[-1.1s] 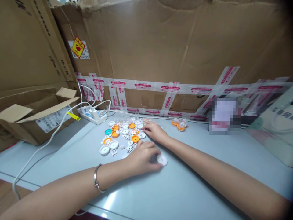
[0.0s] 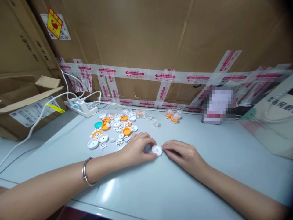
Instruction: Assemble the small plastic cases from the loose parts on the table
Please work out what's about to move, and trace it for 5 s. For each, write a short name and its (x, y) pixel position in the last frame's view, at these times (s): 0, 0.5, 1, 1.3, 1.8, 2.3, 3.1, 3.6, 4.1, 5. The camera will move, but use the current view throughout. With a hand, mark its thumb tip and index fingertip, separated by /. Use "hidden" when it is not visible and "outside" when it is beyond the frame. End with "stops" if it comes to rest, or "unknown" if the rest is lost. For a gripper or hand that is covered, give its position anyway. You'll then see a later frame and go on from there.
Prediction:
orange round case cap: (127, 131) (127, 131) (127, 131) (127, 131) (127, 131) (127, 131) (127, 131) (153, 144) (158, 148) (155, 140)
left hand: (157, 155)/(157, 148) (158, 155)/(157, 147) (158, 155)/(157, 147) (157, 154)/(157, 147) (157, 154)/(158, 147) (159, 158)/(158, 147) (130, 134)/(128, 131) (152, 148)/(160, 139) (157, 152)/(163, 144) (155, 141)/(159, 136)
right hand: (168, 149)/(161, 151) (166, 152)/(159, 152) (167, 154)/(160, 154) (166, 154)/(163, 158) (162, 153)/(160, 148) (162, 155)/(157, 146) (159, 156)/(159, 149) (160, 155)/(156, 147) stops

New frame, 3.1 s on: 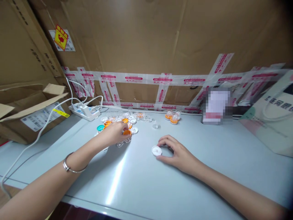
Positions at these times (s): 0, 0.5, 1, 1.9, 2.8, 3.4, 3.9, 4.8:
orange round case cap: (127, 133) (152, 144) (157, 148) (154, 141) (152, 140) (157, 148) stops
left hand: (131, 136)/(129, 133) (151, 149)/(158, 140) (156, 152)/(162, 144) (154, 142)/(158, 137) (151, 139)/(152, 140) (158, 154)/(160, 145) (160, 156)/(160, 148) (161, 159)/(157, 150)

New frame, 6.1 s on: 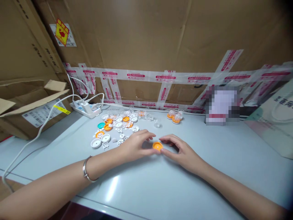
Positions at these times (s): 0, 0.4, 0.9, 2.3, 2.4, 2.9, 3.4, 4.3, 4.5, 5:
white perforated plastic plate: hidden hidden hidden (170, 137) (169, 136) (165, 138) (164, 141) (156, 149) (156, 148) (159, 146)
left hand: (156, 148)/(156, 139) (133, 133)/(136, 131) (137, 131)/(138, 131) (130, 121)/(134, 120) (125, 118)/(127, 120) (129, 127)/(129, 128) (133, 130)/(134, 130) (156, 144)/(159, 143) (156, 142)/(157, 143) (159, 150)/(161, 144)
right hand: (161, 149)/(159, 142) (163, 145)/(161, 139) (163, 144)/(161, 139) (170, 139)/(165, 137) (170, 137)/(165, 136) (168, 139)/(165, 138) (166, 141)/(163, 140) (159, 147)/(158, 144) (159, 148)/(158, 144) (163, 144)/(162, 142)

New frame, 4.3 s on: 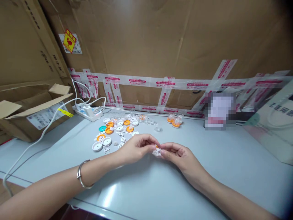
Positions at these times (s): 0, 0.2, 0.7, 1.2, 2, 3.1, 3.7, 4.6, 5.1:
white perforated plastic plate: (157, 152) (157, 152) (159, 149) (159, 154) (160, 148) (160, 148) (160, 152) (162, 144) (164, 144)
left hand: (157, 147)/(160, 147) (157, 146)/(158, 147) (159, 153)/(162, 148) (158, 155)/(164, 153) (164, 153)/(159, 156) (162, 151)/(157, 154) (158, 151)/(158, 150) (134, 128)/(132, 128) (133, 130)/(133, 130)
right hand: (160, 151)/(158, 147) (160, 151)/(159, 148) (164, 147)/(162, 146) (161, 151)/(161, 156) (163, 149)/(162, 153) (161, 155)/(160, 144) (161, 156)/(157, 150) (166, 144)/(165, 143) (167, 144)/(165, 143)

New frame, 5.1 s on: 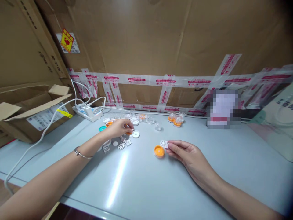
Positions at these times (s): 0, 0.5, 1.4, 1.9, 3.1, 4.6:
white perforated plastic plate: (164, 144) (164, 144) (162, 147) (160, 149) (164, 145) (164, 145)
small translucent gear: (133, 130) (131, 130) (152, 149) (154, 148) hidden hidden
left hand: (133, 130)/(133, 130) (134, 126)/(131, 128) (152, 149)/(152, 150) (152, 147)/(152, 147) (149, 123)/(150, 123) (134, 132)/(135, 133)
right hand: (168, 143)/(166, 143) (168, 144)/(166, 143) (165, 148)/(164, 147) (164, 150)/(162, 149) (168, 146)/(166, 145) (167, 144)/(166, 144)

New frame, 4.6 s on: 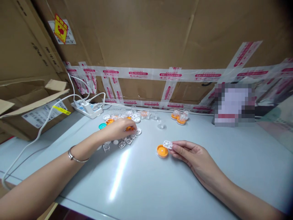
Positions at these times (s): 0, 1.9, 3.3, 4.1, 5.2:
small translucent gear: hidden hidden (123, 136) (165, 149) hidden
right hand: (172, 144)/(170, 144) (170, 145)/(169, 145) (171, 146)/(169, 145) (171, 148)/(169, 147) (168, 149)/(171, 151)

